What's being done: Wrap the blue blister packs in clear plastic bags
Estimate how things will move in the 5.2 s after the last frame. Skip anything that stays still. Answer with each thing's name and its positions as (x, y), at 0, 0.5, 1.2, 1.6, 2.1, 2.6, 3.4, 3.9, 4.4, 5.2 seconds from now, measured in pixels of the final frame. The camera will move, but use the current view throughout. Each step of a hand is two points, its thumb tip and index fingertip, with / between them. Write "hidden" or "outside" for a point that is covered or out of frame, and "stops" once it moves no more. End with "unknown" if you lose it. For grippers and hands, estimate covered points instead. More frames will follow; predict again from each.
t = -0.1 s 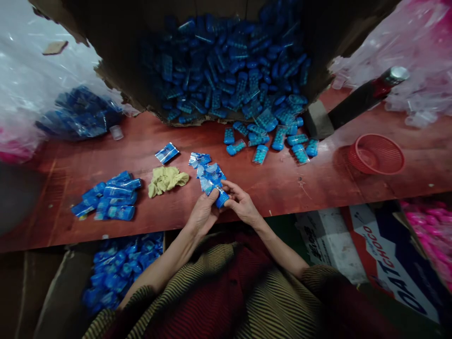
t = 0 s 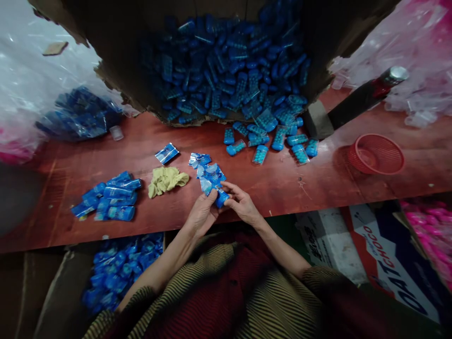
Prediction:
blue pack in printed sleeve: (217, 195) (134, 196) stops
blue blister pack: (261, 153) (261, 153) (261, 153) (261, 153) (261, 153) (261, 153) (261, 153) (261, 151) (245, 161) (237, 170)
left hand: (220, 189)/(225, 189) (122, 191)/(142, 186) (188, 185)/(185, 182) (190, 184)/(183, 176) (210, 177)/(206, 177) (208, 180)/(207, 181) (210, 178)/(209, 181) (208, 181)/(207, 187) stops
right hand: (221, 201)/(217, 183) (192, 191)/(191, 176) (215, 178)/(218, 172) (218, 175)/(224, 171) (216, 178)/(214, 177) (210, 178)/(210, 178) (214, 174)/(217, 184) (251, 157)/(259, 150) (245, 169)/(245, 158) (236, 167)/(236, 160)

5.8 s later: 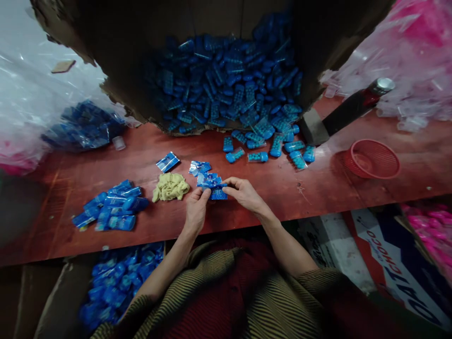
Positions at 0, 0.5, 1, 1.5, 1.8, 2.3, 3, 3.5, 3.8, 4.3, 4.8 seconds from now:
blue blister pack: (221, 184) (218, 186) (211, 194) (219, 184) (231, 188) (243, 191) (225, 194) (223, 199) (220, 197) (217, 199) (219, 211)
blue printed plastic sleeve: (210, 187) (209, 193) (197, 197) (197, 198) (198, 200) (204, 198) (206, 199) (208, 198) (206, 195) (216, 198) (218, 209)
left hand: (211, 189)/(211, 192) (212, 191)/(213, 195) (191, 193)/(194, 198) (193, 192)/(197, 200) (194, 190)/(199, 200) (199, 192)/(204, 199) (199, 194)/(202, 198) (201, 190)/(200, 195) (207, 188)/(205, 190) (213, 193)/(215, 192) (217, 202)/(222, 201)
right hand: (221, 189)/(219, 188) (216, 187)/(213, 182) (218, 198)/(209, 188) (222, 185)/(218, 184) (234, 191)/(232, 185) (238, 183)/(241, 181) (231, 186)/(232, 180) (225, 198)/(229, 192) (221, 200)/(226, 194) (221, 203)/(223, 187) (220, 216)/(212, 193)

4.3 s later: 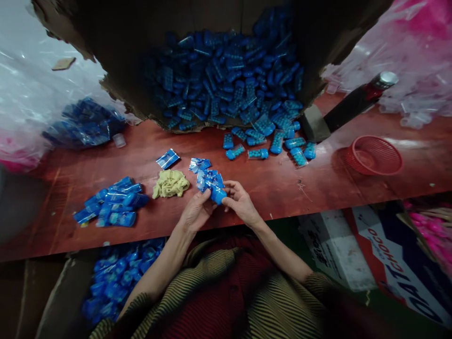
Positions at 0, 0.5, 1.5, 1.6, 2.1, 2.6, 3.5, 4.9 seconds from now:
blue blister pack: (217, 194) (218, 201) (137, 168) stops
blue printed plastic sleeve: (215, 192) (217, 199) (137, 168) stops
blue printed plastic sleeve: hidden hidden hidden hidden (213, 181) (212, 181) (207, 189) (213, 195)
left hand: (213, 189)/(216, 188) (217, 198)/(223, 197) (147, 189)/(147, 183) (166, 185)/(158, 177) (191, 192)/(186, 187) (187, 189)/(186, 188) (206, 190)/(205, 189) (212, 193)/(210, 195)
right hand: (221, 199)/(223, 184) (220, 212)/(212, 189) (183, 199)/(183, 178) (176, 195)/(179, 180) (216, 185)/(214, 177) (215, 184)/(215, 182) (210, 189)/(212, 192) (257, 162)/(257, 158)

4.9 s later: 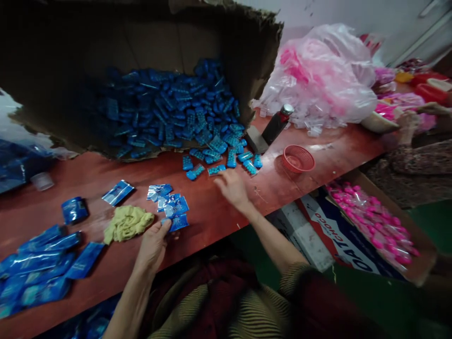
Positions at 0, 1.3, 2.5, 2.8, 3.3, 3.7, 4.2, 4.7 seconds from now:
blue blister pack: (250, 168) (250, 168) (212, 189) (213, 190) (215, 184) (213, 188) (211, 198) (203, 225)
blue printed plastic sleeve: (177, 223) (179, 231) (177, 227) (175, 227) (175, 223) (174, 220) (171, 213) (168, 217)
left hand: (175, 221)/(174, 223) (176, 226)/(179, 230) (172, 223)/(176, 229) (171, 223)/(174, 229) (170, 221)/(173, 226) (166, 220)/(171, 223) (164, 216)/(169, 216) (160, 218)/(166, 220)
right hand: (216, 180)/(216, 176) (186, 223)/(176, 211) (210, 198)/(208, 183) (211, 195)/(212, 189) (210, 189)/(207, 181) (208, 191)/(212, 184) (210, 197)/(211, 189) (197, 230)/(196, 214)

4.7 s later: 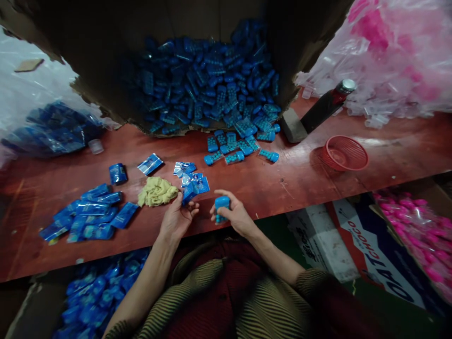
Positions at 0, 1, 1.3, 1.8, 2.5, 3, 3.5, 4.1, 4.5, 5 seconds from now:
blue blister pack: (222, 207) (222, 205) (221, 205) (220, 208) (226, 191) (220, 194) (225, 189) (219, 193) (217, 195) (212, 200)
blue printed plastic sleeve: (189, 193) (187, 195) (188, 195) (189, 196) (193, 189) (201, 178) (201, 179) (196, 196) (197, 200) (202, 200)
left hand: (182, 193)/(187, 195) (180, 195)/(185, 199) (181, 194)/(185, 199) (182, 194)/(186, 199) (186, 188)/(187, 193) (194, 176)/(196, 182) (196, 177)/(198, 184) (190, 193)/(192, 197) stops
right hand: (215, 210)/(216, 196) (223, 199)/(220, 193) (227, 194)/(218, 197) (223, 197)/(220, 202) (226, 193)/(225, 187) (222, 197)/(224, 192) (227, 192)/(228, 183) (227, 189)/(229, 182) (223, 191)/(228, 185) (214, 201)/(221, 196)

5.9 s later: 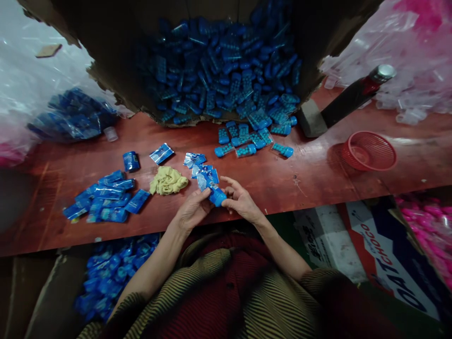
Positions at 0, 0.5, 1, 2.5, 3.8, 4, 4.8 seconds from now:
left hand: (213, 188)/(215, 186) (218, 193)/(224, 195) (216, 192)/(221, 193) (213, 191)/(205, 182) (196, 188)/(194, 194) (198, 185)/(197, 190) (210, 196)/(210, 195)
right hand: (220, 203)/(220, 178) (221, 206)/(214, 184) (219, 196)/(216, 184) (219, 195)/(219, 191) (216, 203)/(214, 193) (218, 202)/(216, 192) (212, 210)/(212, 193)

